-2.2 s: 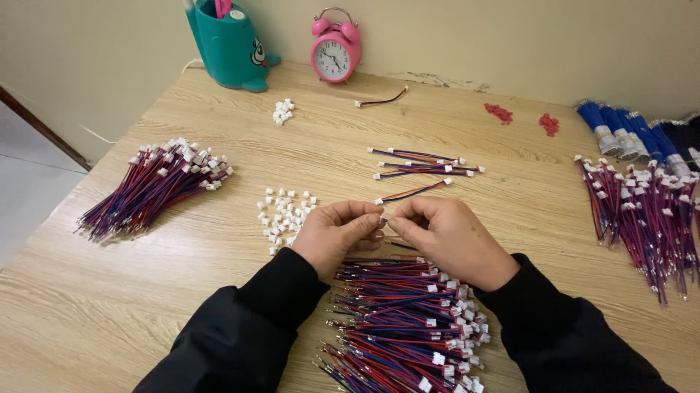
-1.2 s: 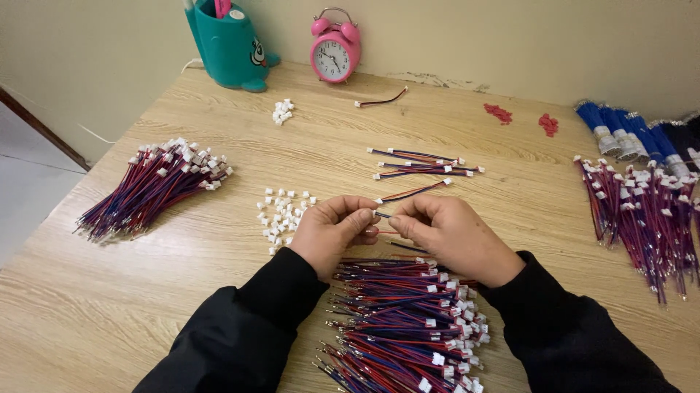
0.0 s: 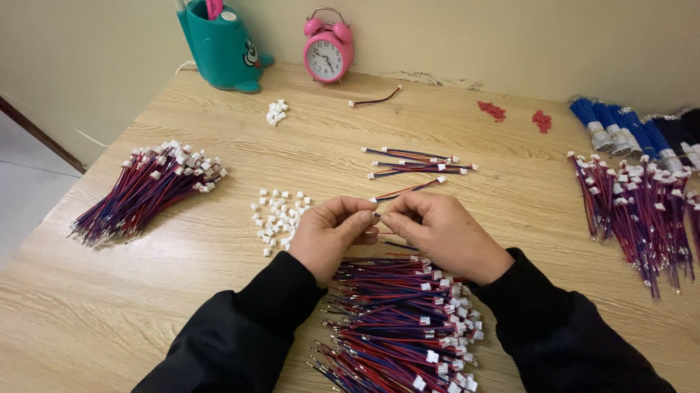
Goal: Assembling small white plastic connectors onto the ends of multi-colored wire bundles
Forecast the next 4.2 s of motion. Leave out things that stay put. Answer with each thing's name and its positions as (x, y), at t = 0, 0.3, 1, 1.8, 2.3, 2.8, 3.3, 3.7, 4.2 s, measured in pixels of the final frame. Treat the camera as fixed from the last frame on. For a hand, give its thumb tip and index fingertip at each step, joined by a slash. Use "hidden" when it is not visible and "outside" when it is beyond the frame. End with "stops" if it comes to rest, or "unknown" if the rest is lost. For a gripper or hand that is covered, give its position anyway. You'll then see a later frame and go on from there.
red and blue wire pair: (386, 224) (388, 219) (387, 220) (383, 206) (381, 209) stops
small white plastic connector: (375, 215) (371, 213) (372, 215) (364, 204) (367, 207) stops
left hand: (370, 215)/(374, 208) (365, 213)/(369, 206) (368, 214)/(372, 207) (358, 204)/(363, 200) (362, 208)/(365, 201) stops

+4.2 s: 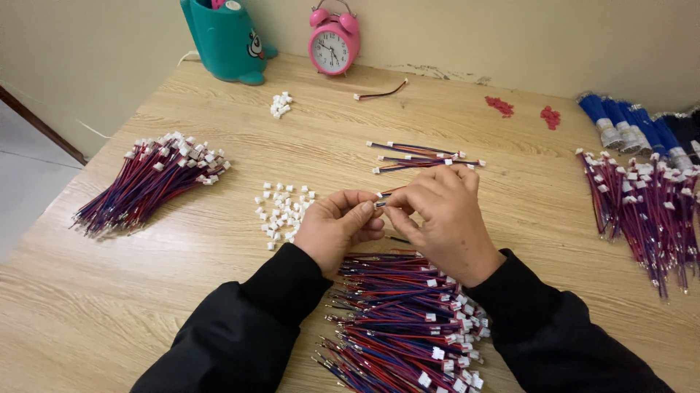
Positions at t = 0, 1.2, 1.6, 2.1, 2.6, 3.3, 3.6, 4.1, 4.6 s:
red and blue wire pair: (384, 205) (425, 195) stops
small white plastic connector: (374, 205) (400, 184) stops
red and blue wire pair: (401, 241) (436, 249) (447, 220) (426, 248) (421, 228) (409, 250) (415, 242) (403, 237) (391, 219)
left hand: (371, 205)/(376, 200) (399, 245)/(406, 220) (387, 226)/(393, 193) (412, 241)/(413, 234) (378, 224)/(381, 223) (412, 246)/(413, 228) (396, 235)/(399, 232) (387, 231)/(389, 227) (368, 196)/(374, 200)
right hand: (388, 207)/(391, 208) (473, 251)/(473, 245) (493, 231)/(484, 226) (448, 242)/(436, 235) (475, 223)/(466, 218) (441, 243)/(431, 230) (453, 239)/(443, 219) (425, 224)/(415, 216) (407, 216)/(401, 222)

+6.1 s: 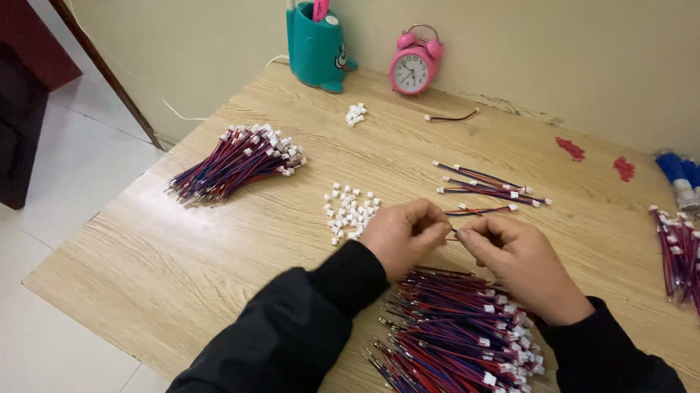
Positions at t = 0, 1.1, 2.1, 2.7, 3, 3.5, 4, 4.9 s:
red and blue wire pair: (455, 234) (462, 240) (463, 244) (464, 246) (465, 248) (462, 249) stops
left hand: (445, 226)/(444, 229) (382, 202)/(375, 200) (445, 234)/(452, 222) (446, 244)/(448, 227) (448, 247)/(451, 229) (447, 250)/(450, 233) (446, 248)/(450, 231) (450, 249)/(455, 234)
right hand: (461, 235)/(461, 246) (465, 236)/(461, 240) (464, 239)/(460, 242) (471, 243)/(467, 245) (471, 245)/(468, 248) (470, 249)/(470, 251) (469, 250)/(471, 253) (463, 245)/(463, 251)

